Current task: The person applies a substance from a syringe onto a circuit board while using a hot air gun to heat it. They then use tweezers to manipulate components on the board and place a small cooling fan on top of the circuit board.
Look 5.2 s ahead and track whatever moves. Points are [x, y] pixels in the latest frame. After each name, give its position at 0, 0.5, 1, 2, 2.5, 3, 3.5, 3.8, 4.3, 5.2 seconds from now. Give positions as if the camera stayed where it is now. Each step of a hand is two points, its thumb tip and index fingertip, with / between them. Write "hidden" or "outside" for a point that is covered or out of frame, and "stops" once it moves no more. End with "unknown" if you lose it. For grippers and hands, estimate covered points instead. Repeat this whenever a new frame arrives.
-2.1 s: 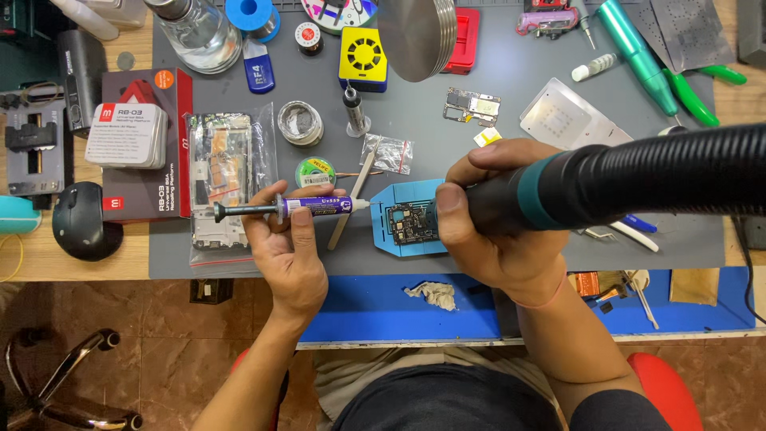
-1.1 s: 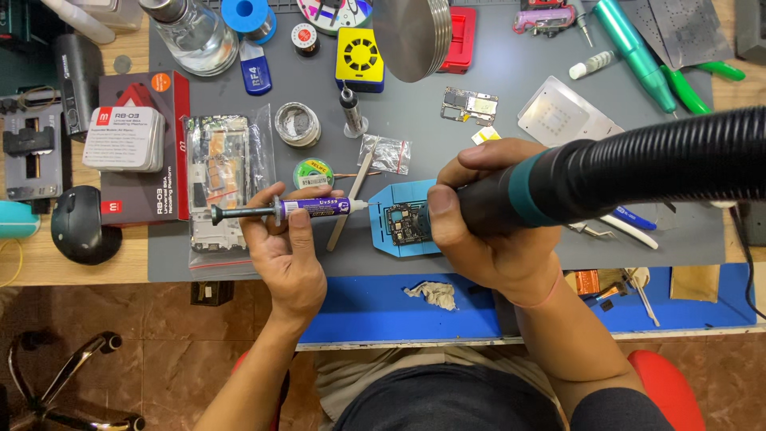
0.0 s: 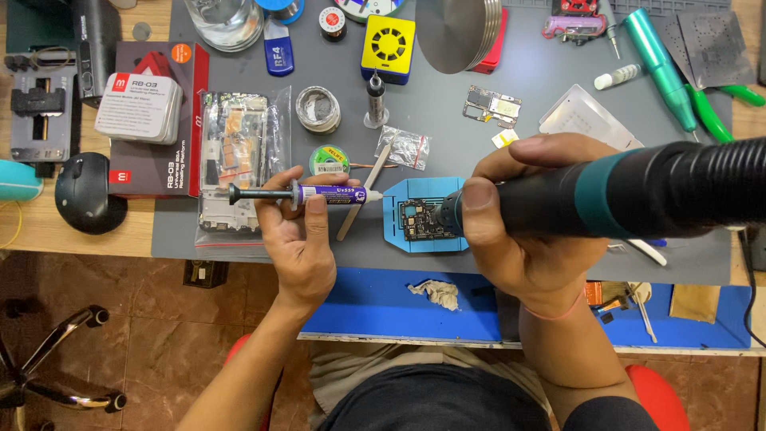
black hot air gun with teal ring: [592, 198] [588, 192] [578, 186] [576, 185] [558, 182] [560, 178] [567, 181] [558, 185] [562, 179] [659, 211]
right hand: [475, 181]/[528, 152] [473, 180]/[524, 153] [471, 173]/[518, 145] [472, 175]/[516, 145] [460, 181]/[500, 145] [463, 178]/[502, 143] [468, 174]/[510, 143] [462, 177]/[505, 145] [466, 177]/[507, 144] [513, 177]/[580, 149]

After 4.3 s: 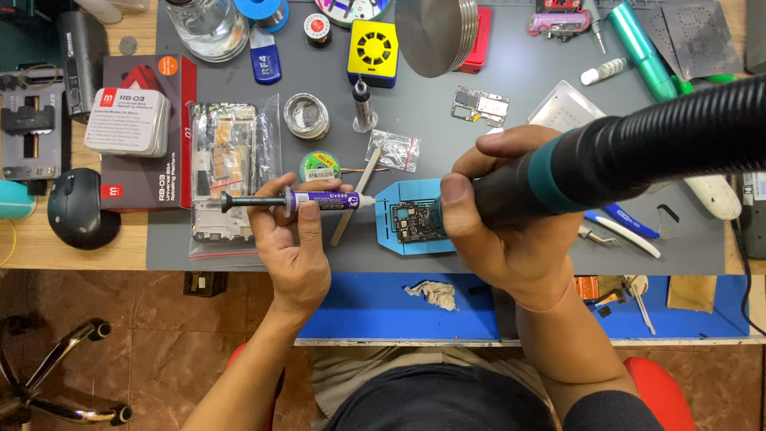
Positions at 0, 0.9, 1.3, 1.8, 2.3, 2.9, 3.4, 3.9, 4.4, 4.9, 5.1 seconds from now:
syringe with purple label: [300, 201] [300, 201] [300, 202] [297, 200] [326, 181] [341, 189] [359, 194] [368, 196] stops
black hot air gun with teal ring: [546, 178] [640, 208] [580, 187] [558, 190] [582, 180] [573, 180] [579, 176] stops
left hand: [307, 203]/[295, 186] [307, 203]/[295, 185] [308, 203]/[295, 186] [298, 202]/[288, 173] [248, 162]/[339, 176] [244, 163]/[337, 209] [279, 163]/[350, 212] [298, 167]/[363, 216] [302, 166]/[364, 217] stops
right hand: [452, 179]/[489, 145] [496, 178]/[561, 149] [466, 184]/[512, 151] [456, 180]/[500, 151] [468, 177]/[514, 144] [466, 176]/[511, 143] [470, 172]/[515, 142] stops

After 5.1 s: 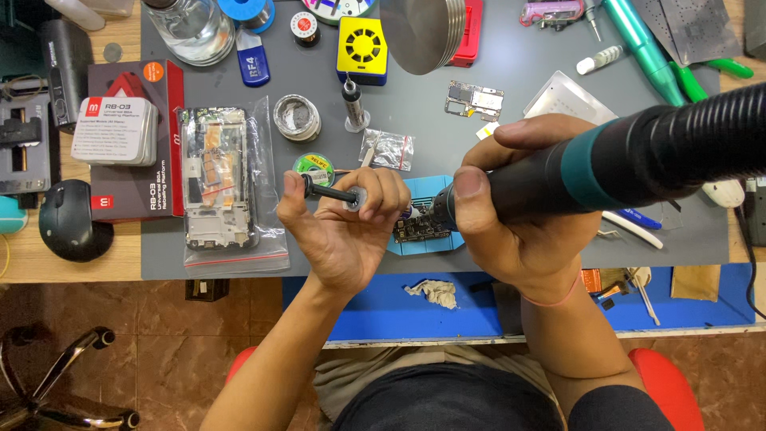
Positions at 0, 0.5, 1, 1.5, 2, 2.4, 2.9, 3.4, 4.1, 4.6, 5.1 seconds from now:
syringe with purple label: [363, 201] [361, 200] [360, 201] [357, 201] [354, 201] [333, 206] [353, 220] [363, 221] [368, 219] [367, 219] [411, 313]
black hot air gun with teal ring: [578, 171] [577, 171] [577, 172] [578, 173] [578, 173] [587, 177] [591, 181] [583, 182] stops
left hand: [294, 172]/[358, 221] [293, 171]/[357, 220] [291, 172]/[355, 221] [288, 172]/[353, 221] [285, 174]/[349, 221] [234, 185]/[324, 226] [269, 200]/[344, 236] [291, 202]/[357, 239] [301, 200]/[364, 239] [296, 204]/[361, 241] [420, 343]/[425, 309]

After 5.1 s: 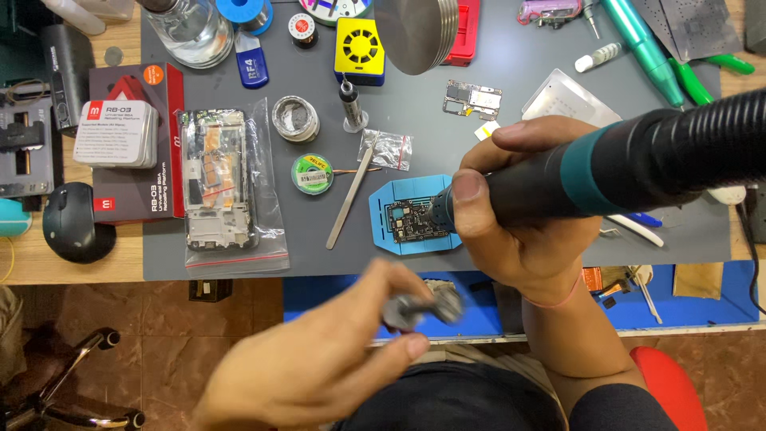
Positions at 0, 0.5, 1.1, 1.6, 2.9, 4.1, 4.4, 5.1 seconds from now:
black hot air gun with teal ring: [577, 176] [560, 177] [558, 177] [560, 172] [555, 173] [561, 167] [563, 167] [568, 150]
long metal tweezers: [351, 198] [351, 198] [351, 198] [345, 195] [284, 183] [335, 182] [338, 185] [338, 194]
left hand: [419, 342]/[423, 307] [423, 325]/[438, 310] [352, 216]/[342, 204] [339, 206]/[331, 207] [251, 163]/[262, 165] [337, 188]/[325, 175] [345, 190]/[332, 179] [333, 196]/[315, 190]
right hand: [462, 175]/[508, 138] [453, 175]/[495, 144] [451, 177]/[493, 142] [452, 176]/[494, 138] [448, 175]/[492, 139] [450, 171]/[493, 136] [453, 171]/[496, 135] [454, 162]/[496, 124]

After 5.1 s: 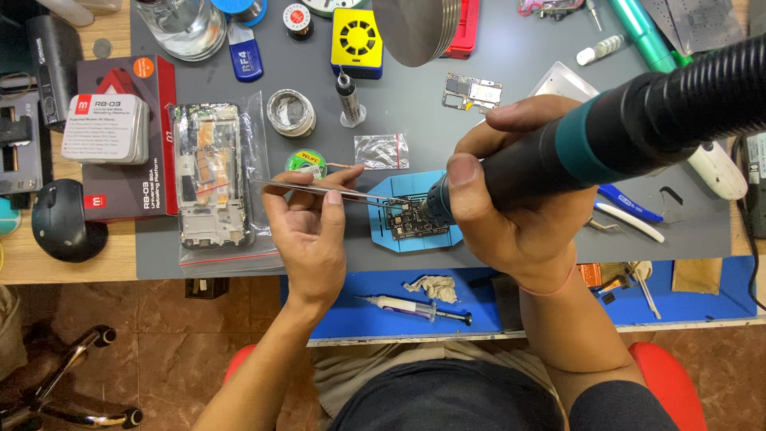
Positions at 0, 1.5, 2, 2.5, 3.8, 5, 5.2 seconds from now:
black hot air gun with teal ring: [574, 146] [556, 155] [565, 152] [561, 152] [554, 158] stops
long metal tweezers: [335, 193] [319, 188] [323, 190] [332, 191] stops
right hand: [456, 158]/[499, 118] [451, 166]/[490, 127] [454, 163]/[497, 123] [451, 163]/[494, 123] [450, 165]/[489, 126] stops

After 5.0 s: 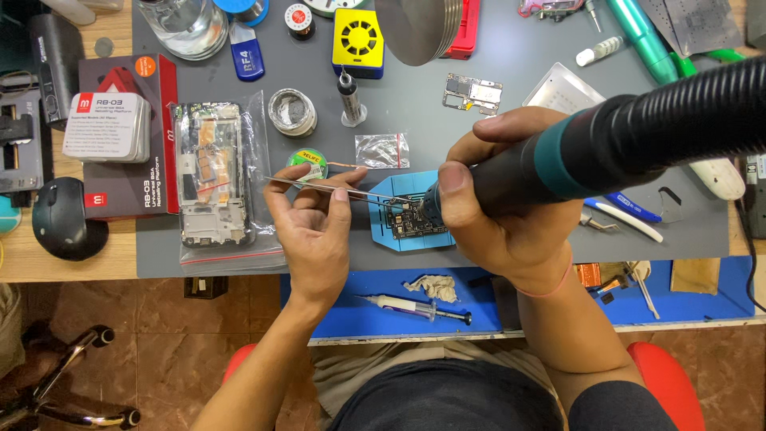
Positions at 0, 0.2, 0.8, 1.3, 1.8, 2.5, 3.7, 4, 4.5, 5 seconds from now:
black hot air gun with teal ring: [553, 162] [553, 160] [548, 163] [547, 163] [552, 163] [550, 162] [584, 148] stops
left hand: [338, 190]/[312, 174] [339, 191]/[312, 174] [338, 191]/[310, 174] [338, 191]/[311, 175] [339, 191]/[312, 174] [337, 190]/[306, 169] [348, 191]/[275, 146] [350, 191]/[278, 147] [352, 192]/[284, 145] [353, 192]/[284, 145]
right hand: [450, 167]/[489, 128] [451, 169]/[488, 129] [448, 170]/[486, 129] [448, 170]/[484, 131] [450, 167]/[489, 128] [448, 169]/[487, 130] [464, 157]/[509, 120] stops

